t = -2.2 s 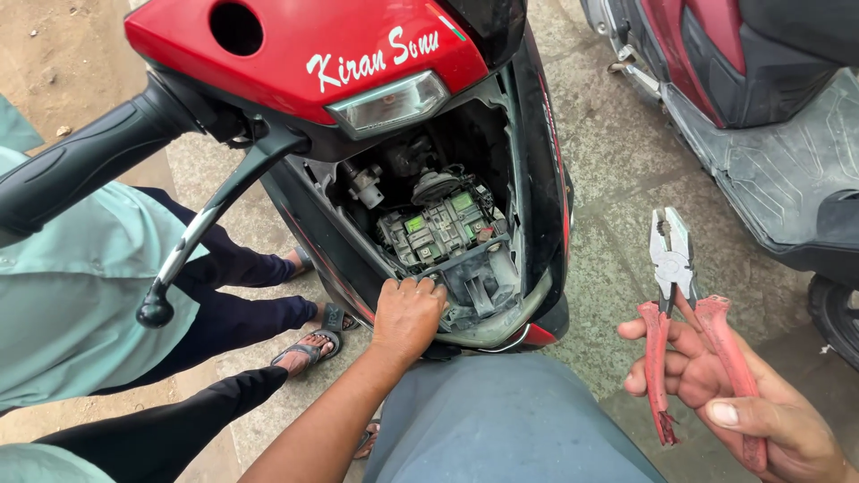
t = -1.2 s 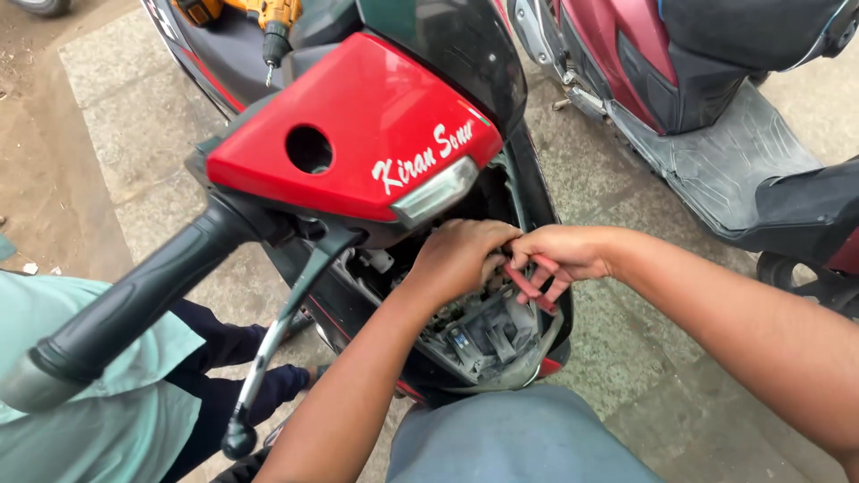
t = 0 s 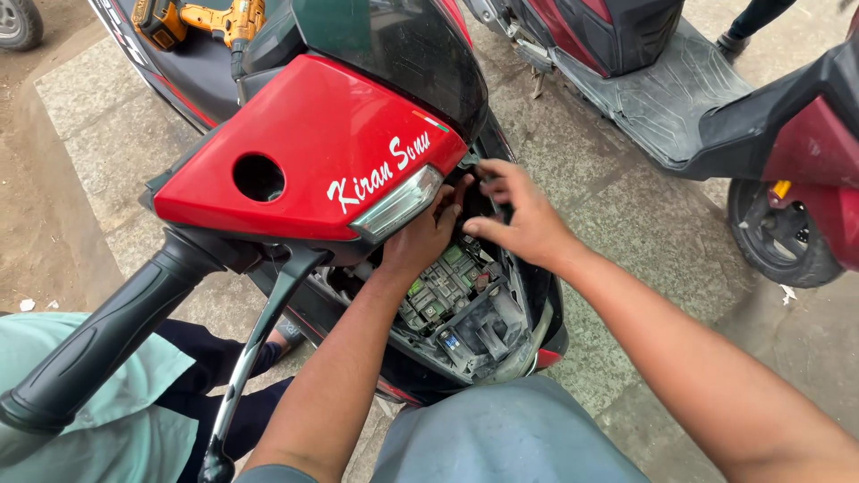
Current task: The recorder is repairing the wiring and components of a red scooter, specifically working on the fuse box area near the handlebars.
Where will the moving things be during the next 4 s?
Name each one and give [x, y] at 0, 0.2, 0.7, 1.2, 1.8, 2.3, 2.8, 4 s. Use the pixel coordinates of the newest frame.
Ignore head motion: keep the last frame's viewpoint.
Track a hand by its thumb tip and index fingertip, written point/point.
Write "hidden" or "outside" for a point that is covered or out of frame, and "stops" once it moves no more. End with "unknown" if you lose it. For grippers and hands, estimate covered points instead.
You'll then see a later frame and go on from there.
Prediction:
red-handled pliers: [467, 201] [459, 201] [490, 224] [519, 256] [705, 286] [724, 298] [824, 325] [676, 363]
small red blade fuse: hidden hidden hidden hidden [588, 278] [607, 309] [638, 319] [625, 325]
left hand: [459, 210]/[452, 191] [456, 219]/[447, 202] [465, 267]/[458, 224] [489, 283]/[476, 268] [479, 271]/[480, 259] [615, 340]/[613, 323] [642, 348]/[656, 336] [611, 367]/[623, 353]
right hand: [469, 224]/[477, 176] [459, 224]/[451, 178] [512, 234]/[491, 205] [539, 270]/[518, 238] outside outside outside [661, 345]/[634, 321]

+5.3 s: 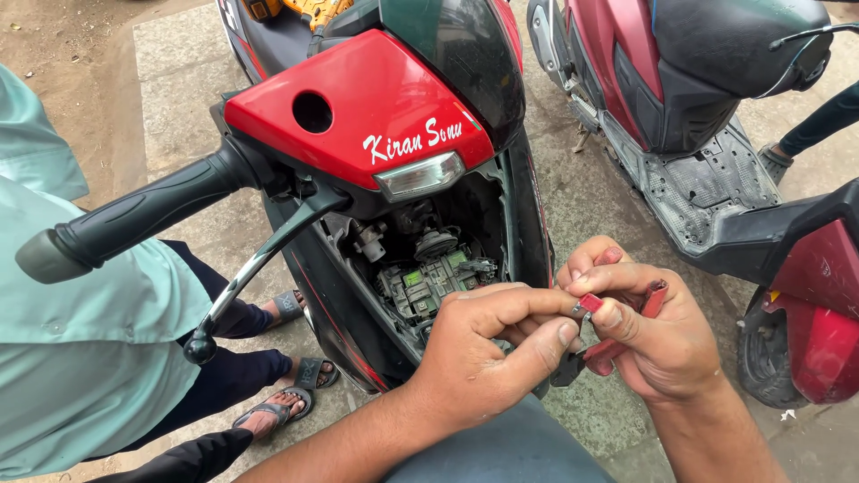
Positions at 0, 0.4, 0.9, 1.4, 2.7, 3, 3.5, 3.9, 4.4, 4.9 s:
red-handled pliers: [604, 342] [603, 323] [599, 320] [585, 313] [547, 310] [547, 313] [549, 304] [538, 318] [542, 317] [542, 309]
small red blade fuse: [589, 303] [558, 293] [565, 291] [548, 285] [501, 269] [501, 271] [497, 281] [496, 278] [492, 282] [491, 288]
left hand: [565, 333]/[578, 309] [550, 317]/[553, 297] [543, 309]/[559, 302] [532, 302]/[545, 294] [491, 279]/[499, 279] [487, 281]/[498, 281] [481, 279]/[490, 276] [478, 285]/[485, 274] [480, 287]/[487, 275] [477, 284]/[490, 284]
right hand: [604, 318]/[582, 293] [571, 307]/[572, 290] [587, 286]/[571, 285] [569, 280]/[556, 277] [514, 273]/[505, 264] [516, 273]/[507, 269] [507, 289]/[500, 273] [505, 289]/[497, 278] [503, 294]/[497, 284] [498, 299]/[499, 284]

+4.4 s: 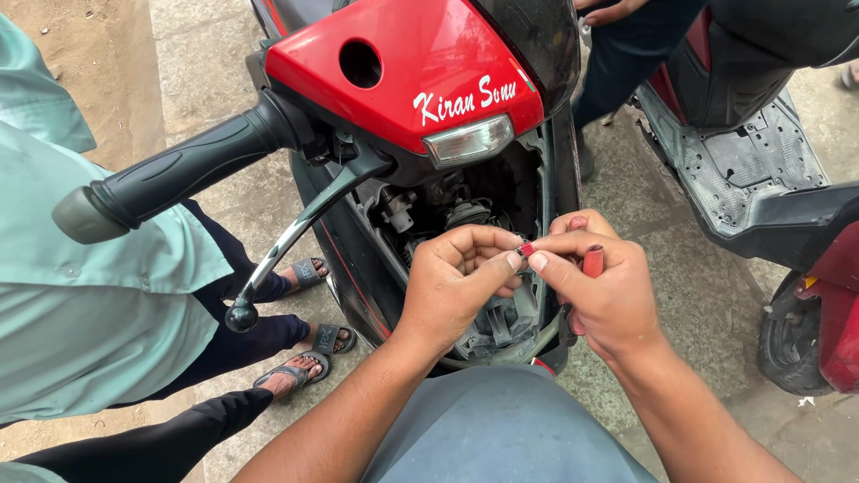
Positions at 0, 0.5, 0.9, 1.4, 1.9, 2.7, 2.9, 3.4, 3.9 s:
red-handled pliers: [577, 288] [577, 280] [577, 281] [557, 323] [605, 319] [547, 207] [535, 211] [532, 219] [571, 229]
left hand: [515, 255]/[521, 243] [509, 252]/[522, 253] [514, 258]/[520, 256] [509, 271]/[521, 276] [512, 249]/[513, 235] [489, 236]/[491, 225] [486, 236]/[491, 225] [503, 237]/[502, 232] [510, 239]/[505, 238]
right hand: [538, 263]/[531, 252] [531, 268]/[533, 252] [532, 268]/[532, 256] [525, 307]/[526, 292] [618, 287]/[606, 256] [566, 197]/[563, 159] [554, 202]/[552, 163] [548, 209]/[576, 179] [599, 233]/[619, 212]

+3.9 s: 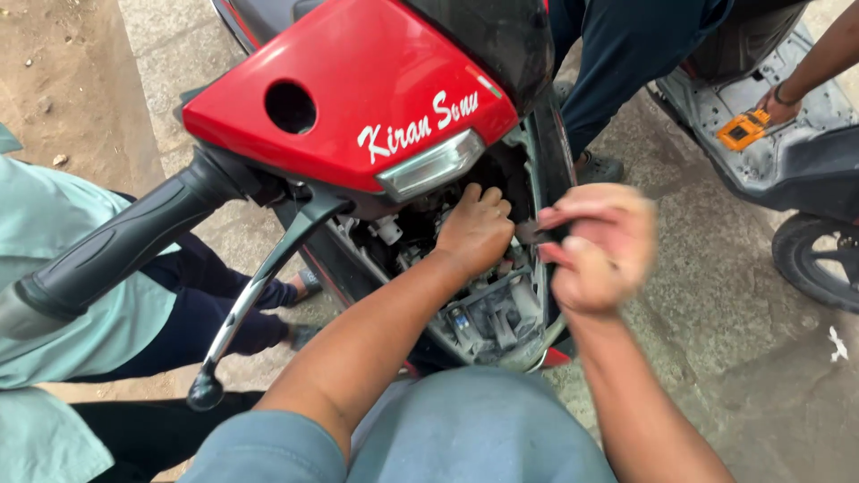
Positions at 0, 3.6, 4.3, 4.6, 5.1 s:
red-handled pliers: [550, 235] hidden [530, 280] [495, 283] [494, 286]
small red blade fuse: hidden [485, 335] [428, 258] [426, 266] [445, 283]
left hand: [498, 238]/[493, 237] [468, 345]/[472, 331] [414, 261]/[429, 266] [413, 268]/[426, 276] [438, 292]/[447, 296]

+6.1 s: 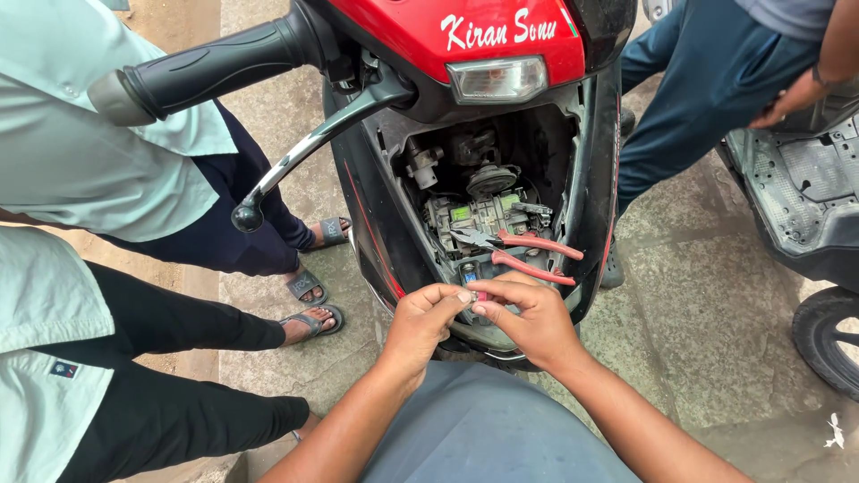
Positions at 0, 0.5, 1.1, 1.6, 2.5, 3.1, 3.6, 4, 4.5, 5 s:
small red blade fuse: [481, 295] hidden hidden hidden [402, 298] [415, 279] [427, 280] [426, 278] [424, 276] [426, 266]
small blue blade fuse: [470, 278] [470, 278] hidden hidden [432, 294] [443, 284] [446, 281] [443, 276] [449, 276] [452, 272]
left hand: [464, 295]/[471, 301] [415, 276]/[424, 280] [403, 276]/[413, 266] [396, 277]/[411, 269] [409, 319]/[427, 255] [407, 290]/[415, 272] [413, 287]/[422, 281] [418, 288]/[424, 281] [419, 287]/[423, 280] [413, 275]/[424, 270]
right hand: [478, 310]/[471, 285] [480, 291]/[481, 281] [469, 293]/[479, 288] [468, 293]/[471, 282] [431, 304]/[431, 283] [440, 294]/[448, 274] [443, 293]/[449, 269] [440, 291]/[447, 265] [448, 288]/[455, 265] [450, 282]/[456, 260]

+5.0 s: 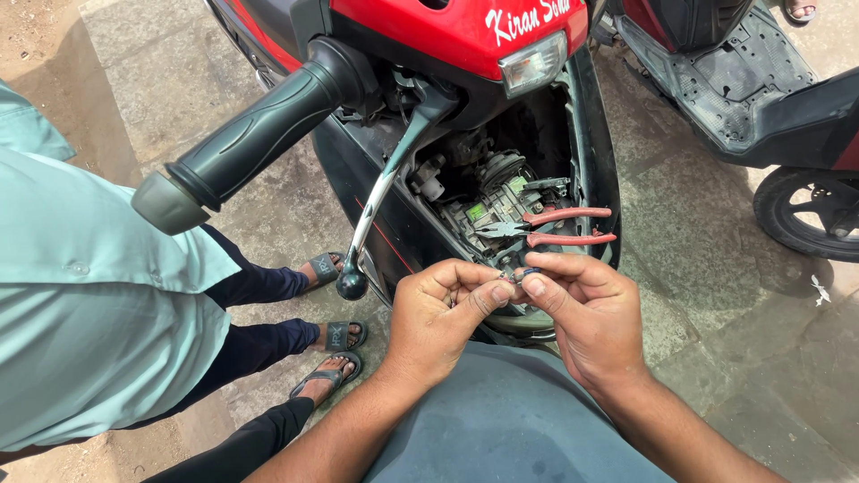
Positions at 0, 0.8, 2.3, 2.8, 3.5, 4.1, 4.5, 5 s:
small red blade fuse: hidden hidden hidden hidden [601, 268] [581, 265] [554, 273] hidden
small red blade fuse: [507, 275] [507, 276] [532, 279] [613, 253] [601, 231] [567, 223] [549, 239] [595, 215]
small blue blade fuse: [528, 272] [519, 274] [557, 276] [629, 247] [654, 235] [609, 257] [611, 235] [614, 211]
left hand: [500, 288]/[504, 280] [506, 291]/[505, 284] [524, 290]/[524, 284] [610, 263]/[606, 263] [597, 234]/[610, 235] [556, 224]/[582, 221] [540, 235]/[559, 237] [597, 224]/[594, 214]
right hand: [534, 283]/[530, 259] [529, 285]/[527, 262] [565, 288]/[556, 260] [632, 259]/[627, 233] [667, 246]/[652, 222] [599, 268]/[591, 256] [571, 275]/[562, 262] [622, 217]/[607, 201]

